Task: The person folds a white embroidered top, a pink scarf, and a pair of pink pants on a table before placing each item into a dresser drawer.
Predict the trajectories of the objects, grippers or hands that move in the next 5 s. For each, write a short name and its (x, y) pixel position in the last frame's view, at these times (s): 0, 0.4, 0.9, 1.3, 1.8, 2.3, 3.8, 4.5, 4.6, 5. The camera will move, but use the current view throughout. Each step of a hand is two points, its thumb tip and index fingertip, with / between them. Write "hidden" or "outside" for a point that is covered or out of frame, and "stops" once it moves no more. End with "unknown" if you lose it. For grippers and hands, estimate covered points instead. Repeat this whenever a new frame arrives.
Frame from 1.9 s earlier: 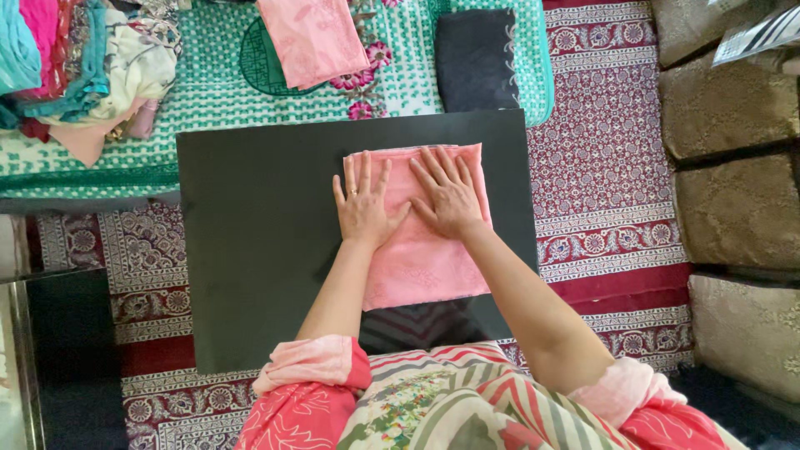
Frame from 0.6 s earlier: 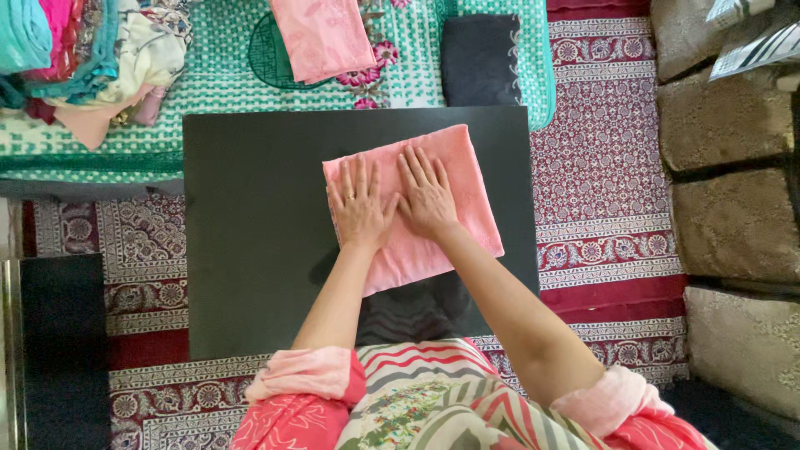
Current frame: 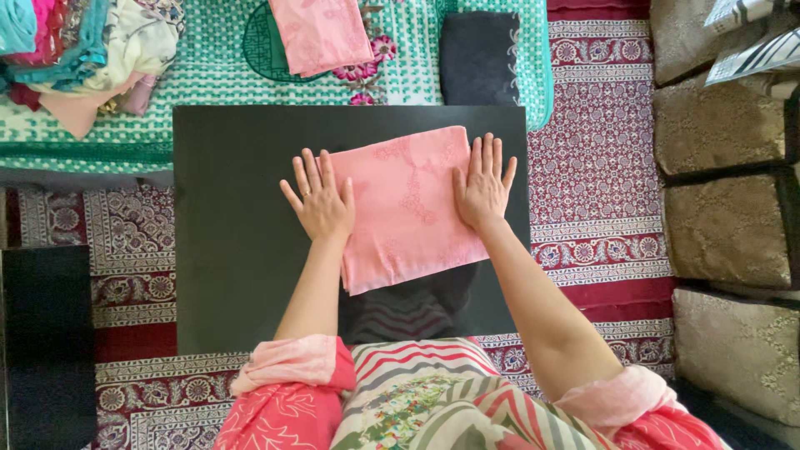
pink scarf with blue patterned border: (404, 209) (404, 209) (404, 209) (400, 211) (430, 219) (374, 254) (387, 226) stops
left hand: (348, 181)/(318, 151) (410, 239)/(387, 202) (376, 239)/(357, 205) (321, 230)/(289, 205) (323, 211)/(312, 194) (288, 205)/(341, 206) (371, 214)/(346, 177) (326, 194)/(296, 163) (363, 219)/(336, 181) (373, 264)/(356, 224)
right hand: (454, 169)/(480, 138) (403, 230)/(415, 189) (451, 230)/(473, 193) (468, 223)/(500, 191) (497, 195)/(484, 176) (312, 315)/(329, 230) (399, 209)/(415, 170) (431, 186)/(461, 153) (413, 207)/(436, 170) (408, 251)/(424, 210)

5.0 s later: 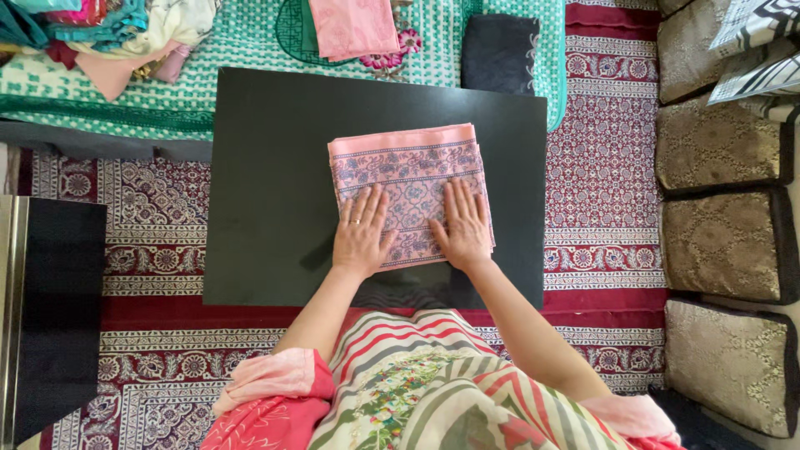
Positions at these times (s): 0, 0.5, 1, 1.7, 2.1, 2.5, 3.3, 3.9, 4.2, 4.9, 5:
pink scarf with blue patterned border: (410, 198) (405, 188) (434, 191) (430, 201) (430, 201) (430, 201) (425, 192) (336, 150) (341, 149) (245, 258) (209, 261)
left hand: (396, 232)/(384, 191) (400, 238)/(372, 206) (410, 223)/(401, 184) (408, 219)/(392, 186) (421, 180)/(409, 142) (391, 160)/(380, 127) (389, 160)/(384, 145) (348, 137)/(392, 130) (330, 139)/(383, 127) (91, 267)/(150, 221) (98, 276)/(136, 234)
right hand: (431, 220)/(448, 183) (461, 182)/(452, 148) (414, 214)/(433, 177) (463, 190)/(484, 156) (425, 179)/(435, 141) (468, 164)/(492, 134) (448, 176)/(456, 141) (461, 184)/(457, 164) (445, 201)/(421, 176) (335, 228)/(321, 213) (285, 226)/(276, 212)

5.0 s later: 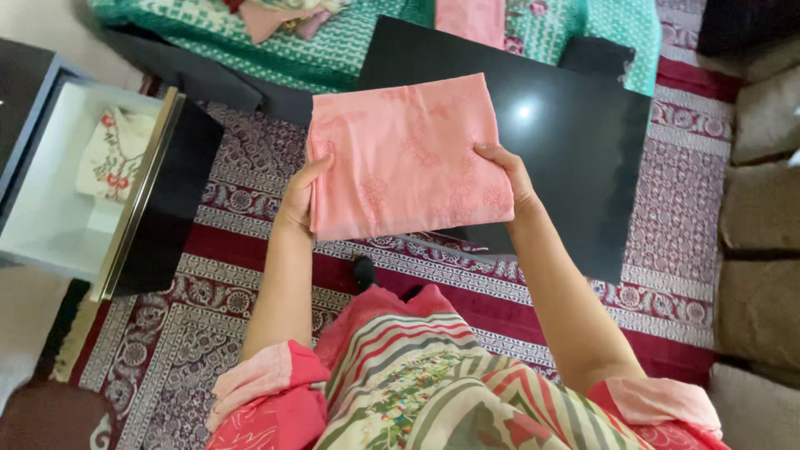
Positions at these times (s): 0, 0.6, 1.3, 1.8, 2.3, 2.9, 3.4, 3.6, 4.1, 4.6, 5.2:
pink scarf with blue patterned border: (408, 159) (179, 179) (97, 209) (116, 188) (122, 184) (117, 183) (101, 224) (107, 220) (134, 243) (161, 243) (161, 242)
left hand: (317, 149)/(336, 131) (91, 220)/(87, 193) (13, 255)/(11, 247) (57, 223)/(52, 220) (75, 210)/(73, 221) (80, 214)/(71, 216) (11, 216)/outside (41, 186)/(8, 176) (91, 210)/(53, 199) (111, 236)/(106, 245) (127, 230)/(129, 228)
right hand: (479, 144)/(456, 140) (182, 134)/(175, 119) (49, 146)/(51, 145) (63, 132)/(59, 127) (91, 136)/(77, 112) (62, 127)/(38, 109) (53, 190)/(23, 182) (63, 189)/(60, 192) (102, 206)/(109, 219) (139, 221)/(148, 215) (89, 222)/(91, 223)

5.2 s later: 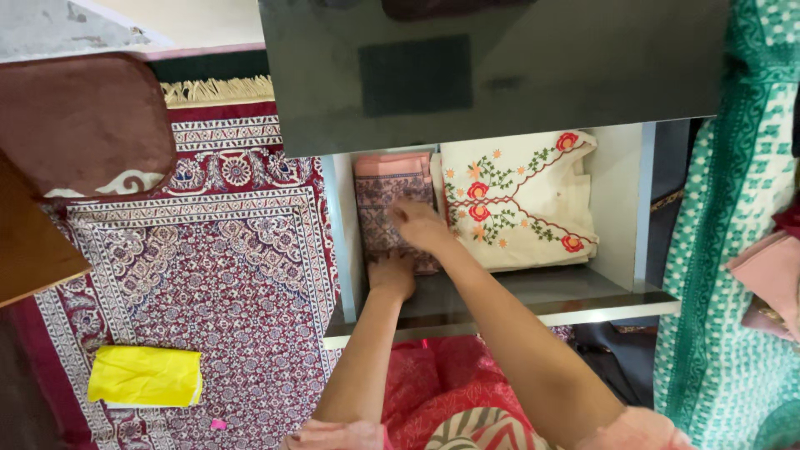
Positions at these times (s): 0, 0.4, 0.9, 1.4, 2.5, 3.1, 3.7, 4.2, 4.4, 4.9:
folded pink patterned top: (794, 434) (794, 434) (794, 434) (794, 434) (794, 434) (794, 434) (794, 434) outside outside outside
left hand: (408, 271)/(409, 255) (407, 278)/(412, 262) (406, 258)/(403, 251) (568, 270)/(569, 268) outside outside (776, 414)/(765, 414) (752, 383)/(740, 383) (759, 392)/(747, 390) outside/(797, 442)
right hand: (401, 216)/(400, 209) (386, 201)/(374, 185) (403, 215)/(402, 208) (614, 289)/(609, 274) outside outside outside outside outside outside

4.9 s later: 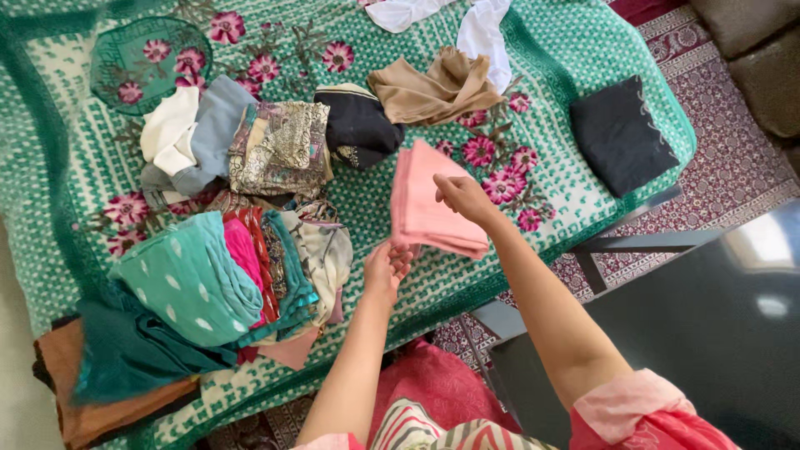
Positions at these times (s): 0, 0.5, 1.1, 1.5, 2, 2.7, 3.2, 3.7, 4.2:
pink pants: (435, 202) (431, 211) (437, 208) (581, 162) (608, 379) (613, 374) (635, 351) (751, 402) (711, 375)
folded pink patterned top: (412, 206) (385, 213) stops
left hand: (387, 244)/(394, 242) (363, 282)/(368, 278) (365, 281)/(370, 279) (395, 248)/(414, 249) (519, 333)/(518, 329) (531, 414)/(510, 417) (566, 360)/(554, 359) (701, 388)/(681, 366) (656, 343)/(641, 329)
right hand: (442, 179)/(446, 198) (427, 249)/(426, 247) (450, 202)/(456, 197) (678, 248)/(679, 219) outside outside/(645, 449) outside/(682, 436) outside/(797, 426) outside/(790, 293)

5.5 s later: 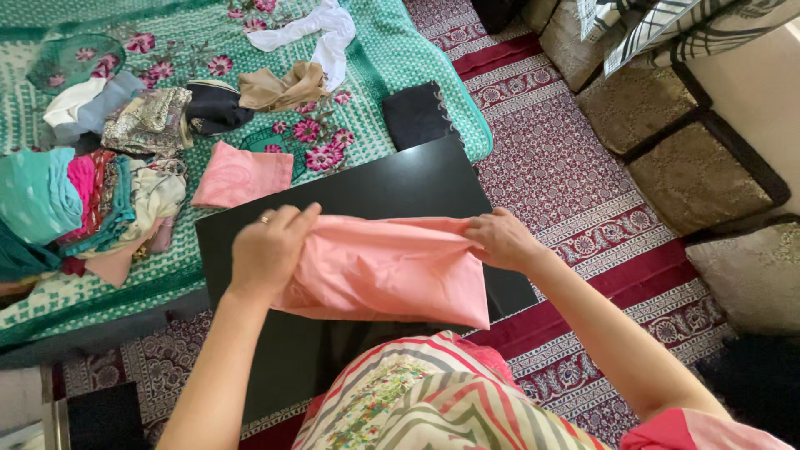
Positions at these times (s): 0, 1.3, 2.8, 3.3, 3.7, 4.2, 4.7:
pink pants: (385, 269) (286, 145) (277, 111) (350, 255) (359, 261) (346, 268) (346, 268)
left hand: (303, 226)/(313, 207) (3, 141)/outside outside (223, 340)/(210, 333) (248, 308)/(228, 292) (358, 313)/(332, 282) (337, 307)/(310, 276)
right hand: (471, 253)/(466, 240) (522, 76)/(536, 60) outside (543, 265)/(534, 254) (535, 262)/(530, 258) (555, 301)/(551, 283) (395, 315)/(389, 279)

